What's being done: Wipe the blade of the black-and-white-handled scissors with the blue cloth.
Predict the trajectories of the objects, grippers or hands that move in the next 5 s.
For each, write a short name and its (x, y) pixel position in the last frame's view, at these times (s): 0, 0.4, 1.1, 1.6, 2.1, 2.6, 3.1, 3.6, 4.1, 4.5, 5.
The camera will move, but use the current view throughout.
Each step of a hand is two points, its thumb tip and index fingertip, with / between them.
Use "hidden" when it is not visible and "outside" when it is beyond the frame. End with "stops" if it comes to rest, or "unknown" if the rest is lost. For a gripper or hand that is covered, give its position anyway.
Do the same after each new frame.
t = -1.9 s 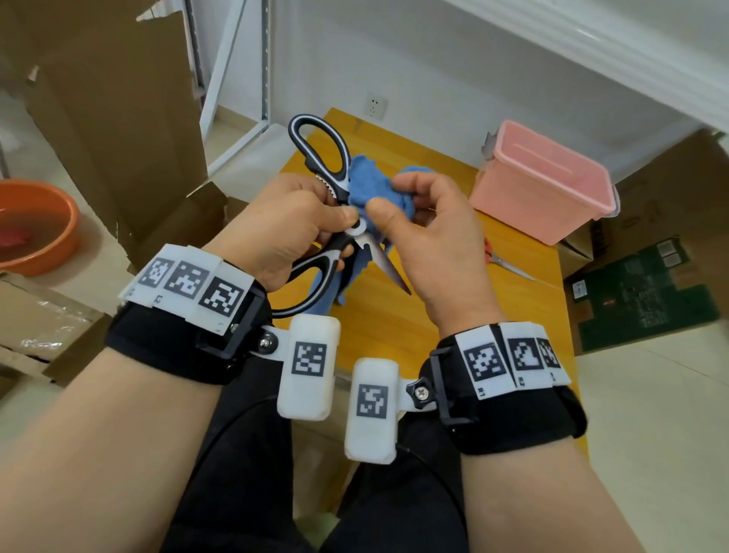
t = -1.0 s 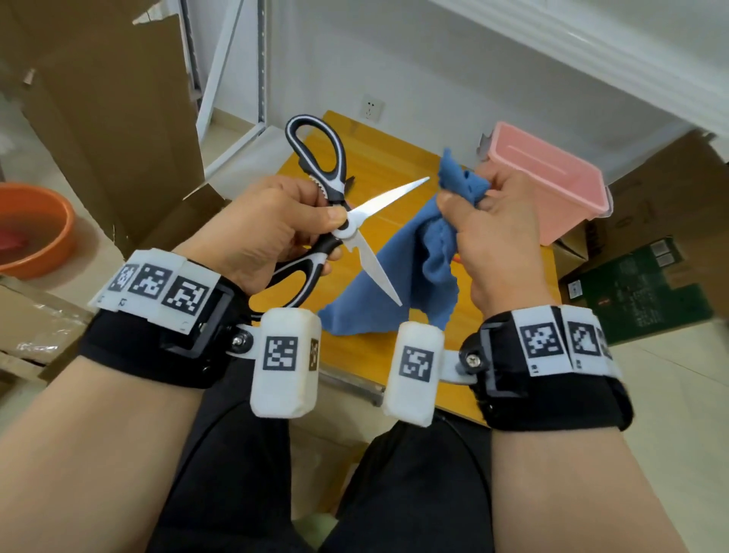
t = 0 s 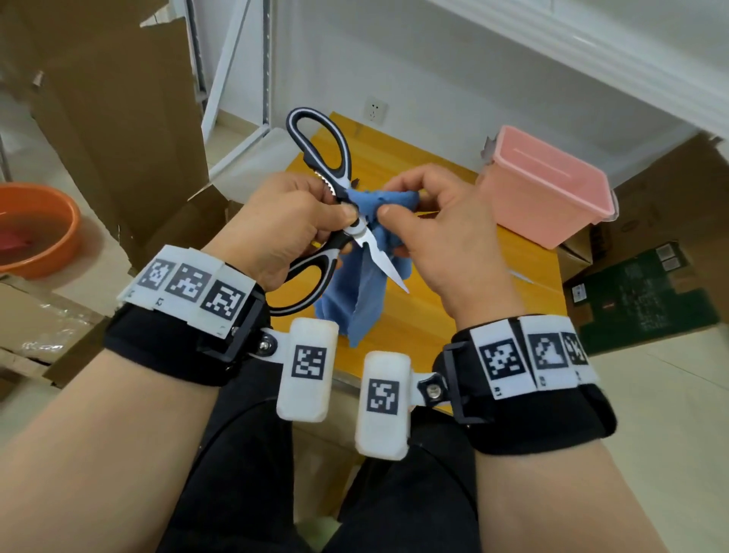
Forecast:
black-and-white-handled scissors: (357, 226) (361, 234) (347, 228) (355, 223) (373, 230) (414, 208) (370, 200) (352, 202) (369, 229) (367, 243) (370, 240)
blue cloth: (362, 274) (368, 277) (393, 252) (388, 252) (382, 270) (388, 280) (370, 289) (448, 268) (375, 297) (370, 308) (378, 301)
left hand: (348, 218)/(351, 223) (354, 224)/(359, 229) (339, 218)/(347, 230) (348, 213)/(355, 223) (379, 216)/(388, 232) (320, 171)/(373, 185) (371, 198)/(380, 204) (347, 192)/(368, 205) (370, 218)/(376, 235) (375, 234)/(380, 248) (372, 227)/(377, 241)
right hand: (381, 209)/(382, 196) (412, 193)/(419, 196) (442, 209)/(449, 200) (442, 220)/(446, 200) (397, 237)/(385, 194) (411, 232)/(404, 228) (384, 241)/(382, 223) (460, 201)/(470, 207) (383, 233)/(391, 228) (379, 258)/(394, 258) (387, 265)/(409, 255)

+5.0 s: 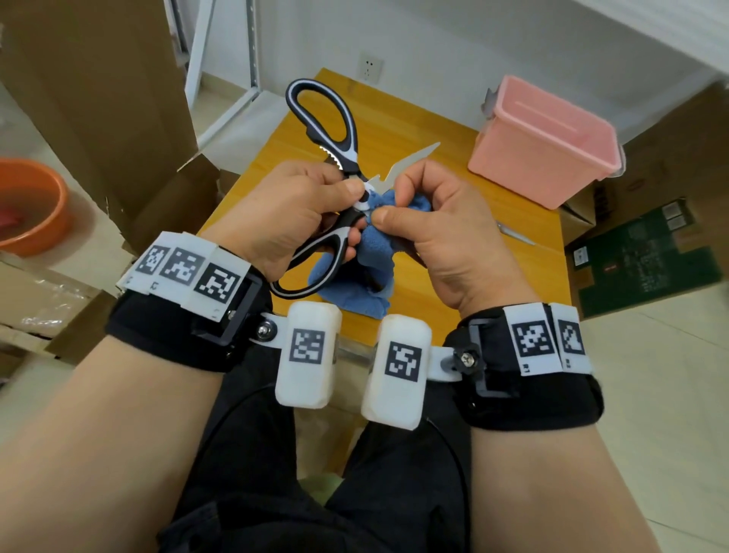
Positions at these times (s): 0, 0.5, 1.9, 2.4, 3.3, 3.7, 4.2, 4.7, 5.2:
black-and-white-handled scissors: (361, 196) (355, 198) (344, 186) (339, 160) (345, 165) (331, 166) (352, 179) (351, 171) (348, 172)
blue cloth: (371, 260) (367, 260) (361, 249) (399, 247) (382, 270) (387, 217) (352, 268) stops
left hand: (362, 183)/(369, 197) (358, 188)/(365, 202) (337, 176)/(348, 195) (331, 155)/(347, 166) (348, 168)/(362, 167) (334, 170)/(346, 170) (353, 181)/(370, 179) (350, 173)/(368, 175) (348, 174)/(364, 178)
right hand: (380, 223)/(402, 210) (370, 220)/(399, 206) (377, 226)/(383, 189) (421, 156)/(428, 155) (372, 170)/(386, 166) (433, 160)/(428, 164) (377, 172)/(381, 174) (396, 159)/(396, 162) (376, 161)/(375, 166)

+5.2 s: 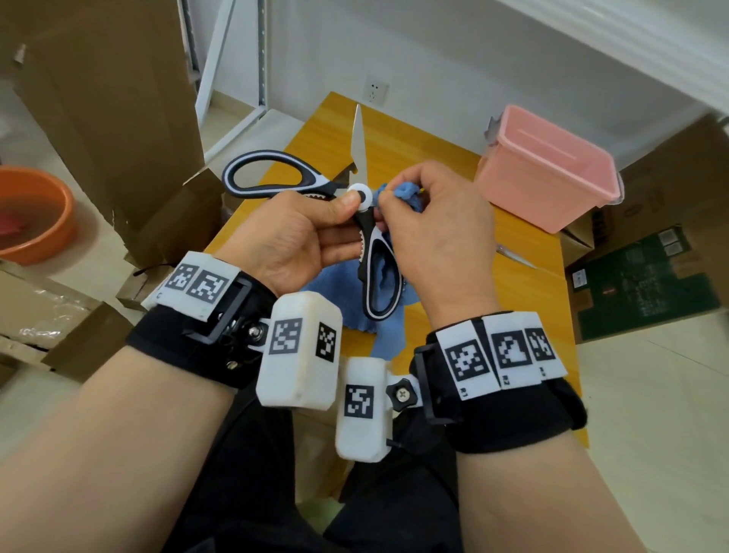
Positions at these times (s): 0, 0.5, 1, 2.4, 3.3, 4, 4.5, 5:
black-and-white-handled scissors: (360, 197) (359, 205) (345, 188) (375, 199) (348, 190) (371, 206) (357, 204) (340, 203)
blue cloth: (360, 291) (357, 294) (407, 237) (425, 220) (398, 206) (404, 215) (408, 236) (418, 237)
left hand: (360, 200)/(375, 203) (358, 206)/(376, 207) (341, 189)/(362, 187) (374, 203)/(390, 202) (348, 190)/(365, 188) (371, 208)/(392, 209) (355, 205)/(369, 204) (336, 202)/(353, 202)
right hand: (388, 188)/(386, 192) (403, 190)/(401, 195) (457, 165)/(460, 169) (445, 190)/(480, 197) (421, 205)/(438, 157) (402, 209)/(438, 167) (422, 202)/(464, 178) (458, 193)/(482, 179)

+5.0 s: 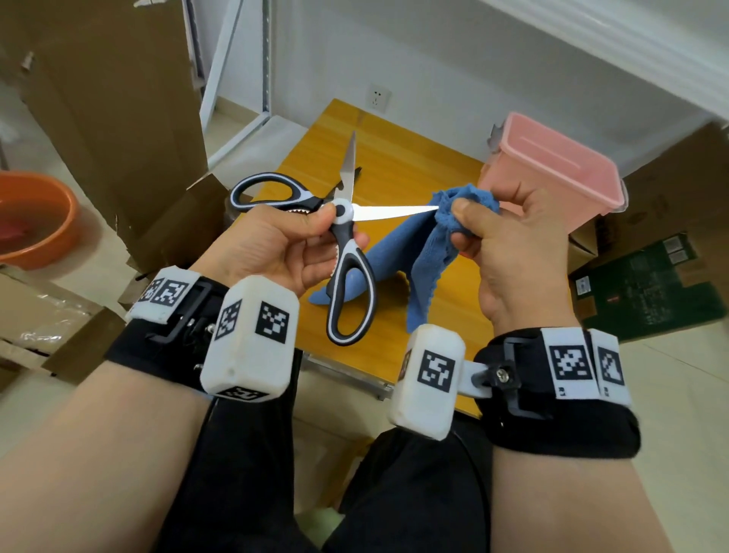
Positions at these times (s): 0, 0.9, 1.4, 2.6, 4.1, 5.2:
black-and-white-handled scissors: (341, 211) (363, 235) (352, 222) (326, 225) (349, 241) (346, 240)
blue cloth: (419, 245) (388, 255) (386, 243) (370, 295) (365, 296) (361, 301)
left hand: (337, 210)/(354, 210) (368, 240)/(373, 243) (352, 221)/(363, 229) (321, 224)/(332, 228) (349, 241)/(346, 244) (346, 242)/(328, 237)
right hand: (460, 201)/(484, 187) (387, 259)/(403, 229) (413, 215)/(430, 185) (383, 271)/(409, 254) (365, 260)/(386, 242) (360, 261)/(369, 239)

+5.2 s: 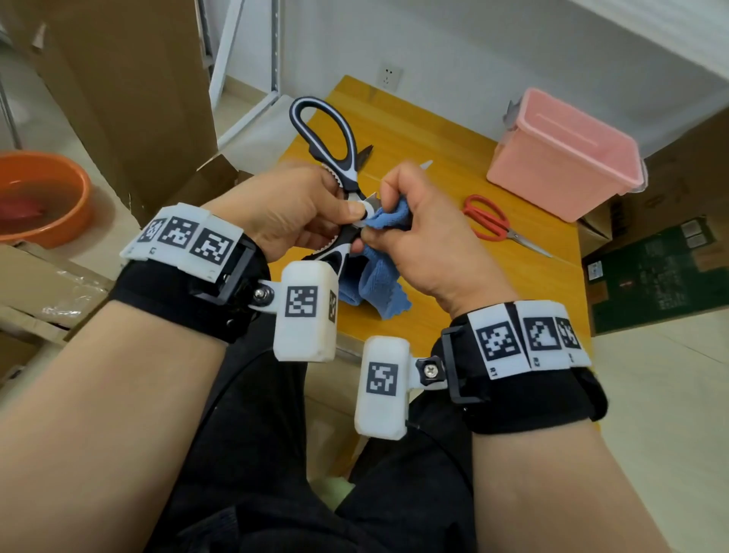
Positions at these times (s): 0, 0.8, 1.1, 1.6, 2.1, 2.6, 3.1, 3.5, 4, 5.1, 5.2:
black-and-white-handled scissors: (361, 212) (361, 190) (347, 178) (353, 186) (355, 198) (368, 196) (330, 186) (349, 192) (380, 217) (391, 231) (387, 228)
blue cloth: (376, 274) (394, 258) (424, 260) (396, 229) (365, 249) (380, 250) (388, 280) (391, 229) (389, 240) (418, 237) (422, 232)
left hand: (361, 214)/(344, 208) (359, 186)/(367, 189) (345, 175)/(359, 180) (353, 184)/(363, 195) (361, 197)/(359, 203) (371, 194)/(370, 202) (330, 181)/(338, 187) (349, 189)/(352, 198) (381, 213)/(378, 208) (390, 230)/(367, 244) (388, 226)/(365, 244)
right hand: (374, 233)/(385, 210) (405, 210)/(430, 199) (448, 206)/(475, 200) (426, 185)/(434, 178) (357, 197)/(379, 200) (383, 209)/(391, 194) (413, 245)/(426, 230) (432, 191)/(439, 187) (389, 211)/(414, 191) (453, 187)/(481, 184) (470, 182)/(490, 185)

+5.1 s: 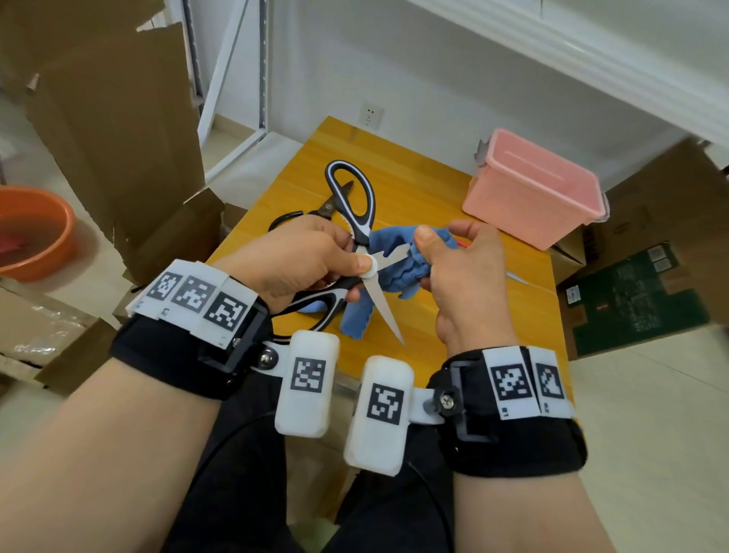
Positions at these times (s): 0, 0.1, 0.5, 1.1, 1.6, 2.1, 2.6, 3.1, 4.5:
black-and-white-handled scissors: (367, 265) (362, 262) (352, 251) (345, 247) (348, 259) (351, 259) (349, 260) (332, 237) (364, 251)
blue cloth: (393, 269) (397, 264) (388, 261) (391, 263) (375, 302) (379, 295) (379, 293) (383, 252) (381, 262)
left hand: (364, 264)/(344, 277) (363, 261)/(342, 277) (353, 247)/(347, 260) (347, 241)/(351, 257) (350, 254)/(345, 263) (349, 257)/(344, 264) (347, 257)/(337, 267) (331, 234)/(340, 247) (369, 263)/(365, 259)
right hand: (424, 223)/(450, 220) (439, 218)/(458, 221) (409, 229)/(421, 222) (411, 225)/(419, 206) (362, 245)/(367, 242) (375, 239)/(379, 239) (373, 233)/(380, 232) (431, 213)/(436, 211) (390, 228)/(405, 221)

